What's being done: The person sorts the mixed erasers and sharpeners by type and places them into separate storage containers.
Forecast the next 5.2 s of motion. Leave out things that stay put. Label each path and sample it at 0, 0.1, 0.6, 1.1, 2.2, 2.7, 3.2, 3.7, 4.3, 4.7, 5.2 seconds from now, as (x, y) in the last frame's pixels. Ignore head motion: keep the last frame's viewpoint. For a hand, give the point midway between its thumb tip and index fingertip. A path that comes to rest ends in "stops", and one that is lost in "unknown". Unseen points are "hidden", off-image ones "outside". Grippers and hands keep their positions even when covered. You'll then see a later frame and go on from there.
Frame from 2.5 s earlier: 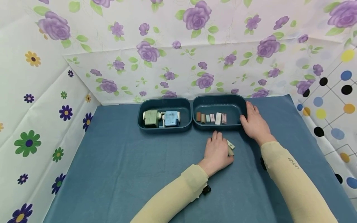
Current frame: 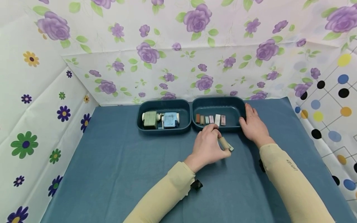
tan eraser: (224, 143) (222, 142) (216, 135) (215, 131) (225, 116) (229, 118) stops
left hand: (220, 144) (219, 142) (214, 137) (212, 132) (222, 116) (227, 117) (225, 116) (223, 114) (220, 115) (217, 121) (223, 142)

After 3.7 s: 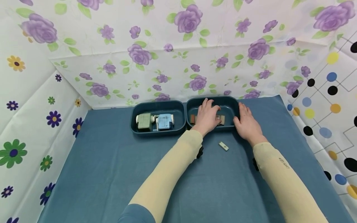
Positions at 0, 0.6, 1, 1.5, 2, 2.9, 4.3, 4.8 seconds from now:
pale green eraser: (224, 146) (224, 146) (224, 146) (224, 146) (224, 147) (221, 148) (216, 144) (211, 138)
left hand: (217, 114) (214, 115) (211, 122) (217, 142) (221, 147) (219, 151) (214, 145) (208, 139)

